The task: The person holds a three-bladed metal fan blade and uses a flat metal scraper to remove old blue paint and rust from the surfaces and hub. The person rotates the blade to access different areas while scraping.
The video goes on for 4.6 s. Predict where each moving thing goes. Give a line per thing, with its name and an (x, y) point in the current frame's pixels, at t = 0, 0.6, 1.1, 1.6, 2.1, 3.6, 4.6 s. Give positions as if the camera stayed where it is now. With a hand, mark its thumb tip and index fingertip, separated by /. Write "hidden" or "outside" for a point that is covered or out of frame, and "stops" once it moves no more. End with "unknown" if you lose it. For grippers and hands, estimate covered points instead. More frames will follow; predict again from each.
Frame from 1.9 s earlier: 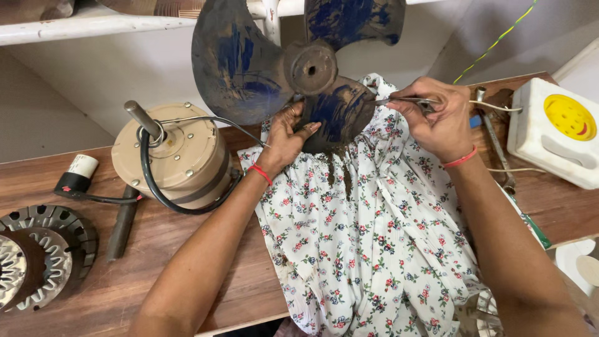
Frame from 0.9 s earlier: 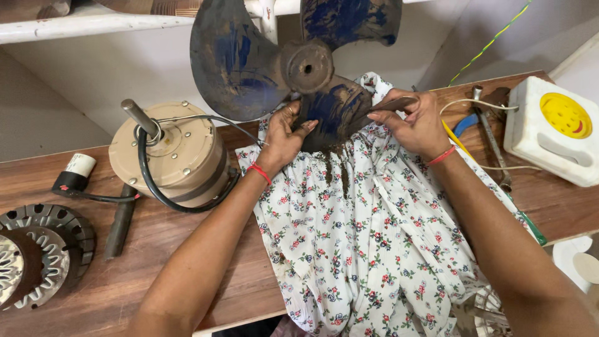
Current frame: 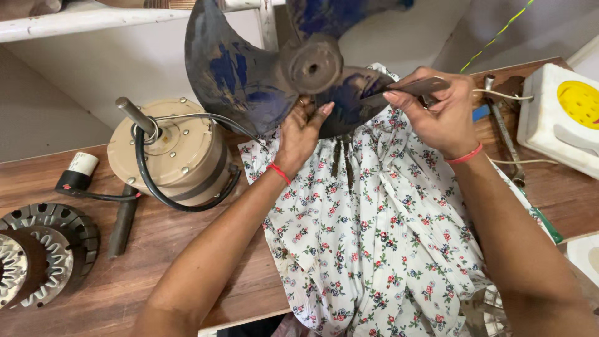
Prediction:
flat metal scraper: (404, 92) (385, 103) (389, 102) (355, 124) (365, 108) (336, 125) (350, 120)
left hand: (326, 109)/(322, 98) (317, 101)/(327, 103) (320, 102)/(326, 111) (322, 103)/(330, 111) (321, 104)/(330, 110) (308, 104)/(316, 98) (317, 106)/(323, 108)
right hand: (392, 95)/(399, 94) (378, 106)/(381, 105) (375, 109)/(378, 107) (348, 127)/(350, 126) (349, 115)/(351, 113) (328, 127)/(329, 125) (340, 119)/(342, 118)

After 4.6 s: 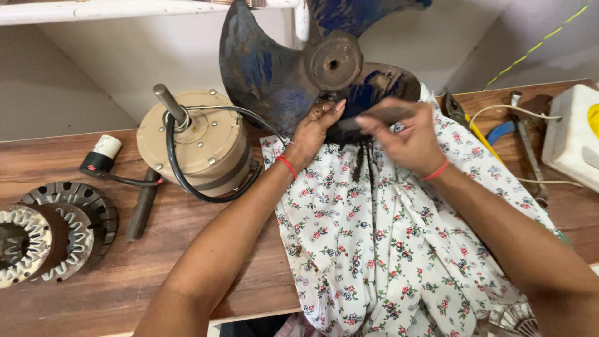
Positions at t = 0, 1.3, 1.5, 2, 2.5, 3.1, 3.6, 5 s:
blue three-bladed fan blade: (333, 66) (334, 60) (332, 61) (335, 60) (328, 58) (333, 60) (333, 60) (372, 60)
flat metal scraper: (374, 119) (363, 128) (358, 129) (376, 115) (358, 123) (387, 112) (395, 108) (469, 113)
left hand: (339, 104)/(344, 106) (332, 97)/(339, 93) (331, 98)/(339, 96) (331, 95)/(339, 107) (333, 96)/(340, 106) (349, 116)/(348, 112) (341, 113)/(339, 119) (352, 122)/(353, 105)
right hand: (364, 117)/(366, 117) (350, 131)/(355, 129) (348, 132)/(350, 131) (364, 117)/(363, 116) (348, 127)/(350, 127) (378, 112)/(381, 112) (387, 114)/(385, 113) (463, 126)/(456, 120)

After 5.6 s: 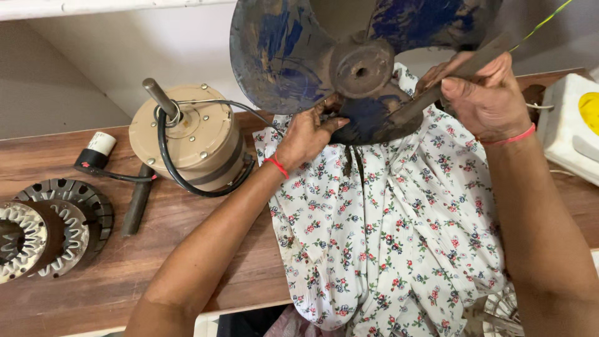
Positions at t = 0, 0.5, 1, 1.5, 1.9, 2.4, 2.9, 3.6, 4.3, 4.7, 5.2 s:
blue three-bladed fan blade: (361, 72) (361, 56) (361, 35) (366, 98) stops
flat metal scraper: (451, 79) (427, 121) (447, 109) (480, 63) (445, 65) (421, 80) (427, 78) (414, 61) (399, 90) (422, 65) (407, 89)
left hand: (345, 120)/(343, 97) (338, 103)/(333, 84) (330, 91)/(324, 74) (328, 136)/(325, 116) (367, 132)/(322, 105) (368, 129)/(329, 115) (368, 128)/(329, 114) (362, 129)/(332, 111) (365, 130)/(331, 115) stops
right hand: (453, 90)/(460, 95) (417, 108)/(409, 97) (440, 115)/(433, 105) (490, 60)/(507, 45) (417, 73)/(419, 62) (384, 91)/(392, 97) (391, 90)/(393, 93) (371, 81)/(374, 90) (376, 114)/(377, 110) (379, 84)/(382, 81) (377, 108)/(378, 105)

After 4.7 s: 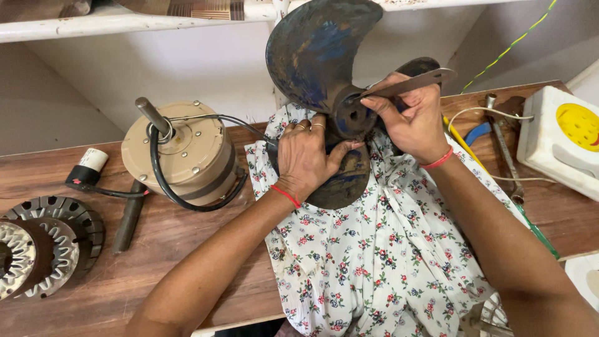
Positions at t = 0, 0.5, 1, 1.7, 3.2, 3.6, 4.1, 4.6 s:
flat metal scraper: (402, 87) (390, 109) (375, 124) (385, 118) (410, 101) (397, 110) (413, 102) (414, 98)
right hand: (364, 103)/(367, 101) (363, 125)/(364, 123) (362, 128)/(357, 126) (359, 111)/(357, 106) (375, 111)/(378, 110) (367, 128)/(368, 126) (376, 111)/(380, 113) (379, 115)/(389, 114)

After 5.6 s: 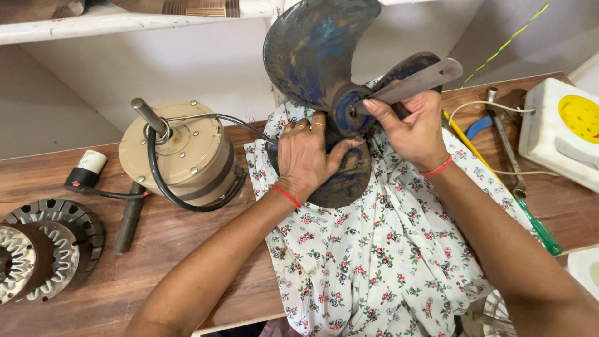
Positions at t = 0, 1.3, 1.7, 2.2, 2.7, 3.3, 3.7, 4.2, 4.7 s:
flat metal scraper: (407, 87) (392, 113) (396, 111) (390, 111) (408, 91) (413, 86) (404, 91) (412, 90) (407, 75)
right hand: (370, 103)/(374, 104) (367, 120)/(368, 117) (371, 119)/(371, 114) (375, 118)/(377, 112) (375, 102)/(381, 101) (376, 100)/(386, 106) (373, 100)/(390, 115) (376, 110)/(381, 109) (385, 98)/(414, 106)

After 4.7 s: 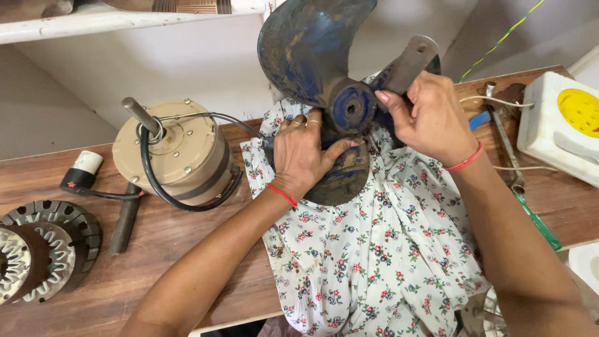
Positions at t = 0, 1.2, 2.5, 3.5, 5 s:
blue three-bladed fan blade: (351, 109) (352, 108) (352, 108) (338, 104) (340, 104)
flat metal scraper: (404, 71) (391, 74) (406, 76) (368, 189) (394, 188)
left hand: (352, 142)/(319, 118) (353, 142)/(318, 121) (347, 162)/(314, 127) (311, 143)/(289, 129) (313, 142)/(292, 126)
right hand: (382, 95)/(411, 103) (358, 102)/(358, 102) (380, 108)/(377, 103) (367, 188)/(358, 170) (410, 193)/(385, 169)

